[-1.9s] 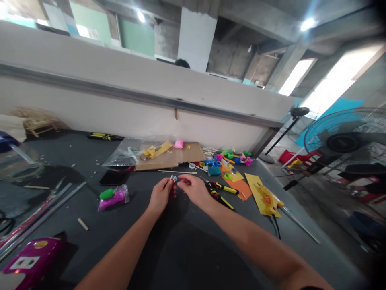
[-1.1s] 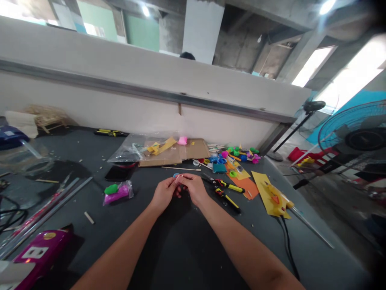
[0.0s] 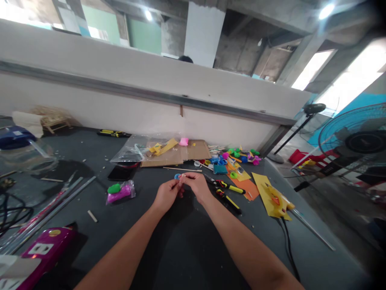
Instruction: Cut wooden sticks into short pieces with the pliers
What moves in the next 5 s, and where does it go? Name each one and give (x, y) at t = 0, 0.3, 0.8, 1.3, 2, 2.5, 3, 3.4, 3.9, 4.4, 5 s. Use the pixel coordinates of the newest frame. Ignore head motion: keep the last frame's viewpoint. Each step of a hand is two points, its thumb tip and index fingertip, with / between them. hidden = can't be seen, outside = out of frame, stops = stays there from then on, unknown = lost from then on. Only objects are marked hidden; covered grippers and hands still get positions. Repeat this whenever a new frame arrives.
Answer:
black and yellow pliers: (223, 190) (223, 190) (223, 190) (223, 190) (223, 190) (223, 190) (215, 188) (201, 192) (200, 197) stops
left hand: (183, 183)/(184, 188) (175, 183)/(181, 176) (171, 188)/(184, 179) (172, 186)/(184, 178) (186, 184)/(187, 183) (181, 180)/(182, 181) (180, 179)/(181, 178) (178, 179)/(180, 176) (179, 181)/(180, 186) (179, 179)/(179, 185) (177, 176)/(177, 181)
right hand: (181, 178)/(179, 176) (182, 182)/(180, 181) (183, 184)/(180, 184) (184, 184)/(182, 183) (180, 179)/(179, 178) (218, 192)/(221, 181) (216, 201)/(216, 189) (202, 205)/(202, 197) (202, 211)/(201, 198) (203, 211)/(203, 198) (203, 211)/(202, 202)

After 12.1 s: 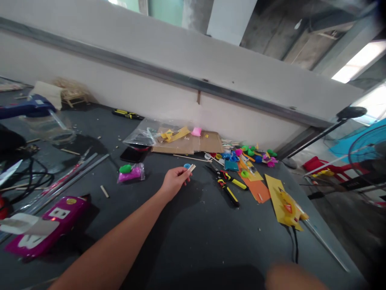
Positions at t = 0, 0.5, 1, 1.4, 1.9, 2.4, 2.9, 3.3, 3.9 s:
black and yellow pliers: (225, 180) (225, 180) (225, 180) (225, 180) (225, 180) (222, 176) (230, 184) (215, 188) (214, 189)
short wooden stick: (190, 168) (190, 167) (190, 166) (191, 172) (173, 158) (183, 164) (192, 169) (189, 172) (189, 173)
left hand: (191, 171)/(192, 176) (191, 171)/(192, 176) (191, 170)/(192, 174) (194, 174)/(195, 178) (177, 161)/(177, 158) (185, 166)/(188, 170) (193, 174)/(194, 176) stops

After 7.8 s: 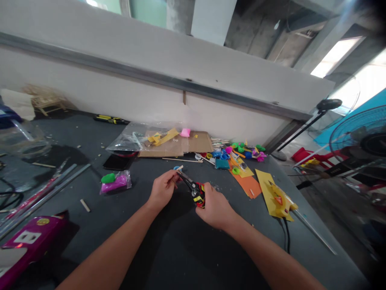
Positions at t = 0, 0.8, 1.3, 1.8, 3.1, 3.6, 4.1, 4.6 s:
black and yellow pliers: (197, 193) (210, 178) (209, 177) (209, 177) (218, 174) stops
short wooden stick: (177, 173) (167, 165) hidden hidden hidden hidden hidden hidden
left hand: (178, 176)/(183, 179) (173, 166)/(171, 165) (181, 168)/(180, 168) (180, 169)/(178, 166) (214, 171)/(229, 173) (185, 167)/(188, 173) (191, 206)/(197, 201) (198, 185)/(197, 187)
right hand: (200, 206)/(203, 193) (212, 189)/(217, 181) (213, 188)/(217, 180) (212, 189)/(217, 181) (220, 134)/(217, 129) (205, 148)/(204, 152) (205, 175)/(208, 169) (203, 159)/(202, 161)

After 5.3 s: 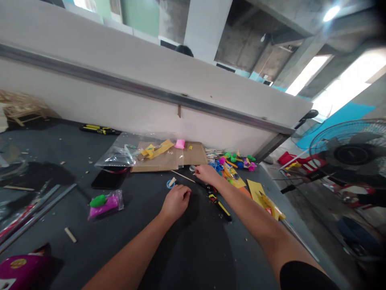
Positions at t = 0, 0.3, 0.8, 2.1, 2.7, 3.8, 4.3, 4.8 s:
clear plastic bag with yellow pieces: (136, 151) (136, 151) (136, 151) (136, 151) (136, 151) (135, 151) (138, 151) (136, 142)
left hand: (188, 192)/(192, 194) (186, 187)/(191, 185) (186, 186)/(188, 189) (191, 190)/(191, 195) (183, 185)/(183, 187) (161, 153)/(162, 149) (148, 143)/(151, 140) (126, 135)/(129, 131)
right hand: (196, 174)/(196, 175) (195, 180)/(195, 181) (187, 189)/(186, 190) (200, 173)/(199, 172) (188, 189)/(186, 183) (179, 147)/(181, 148) (182, 145)/(185, 143) (168, 154)/(164, 150)

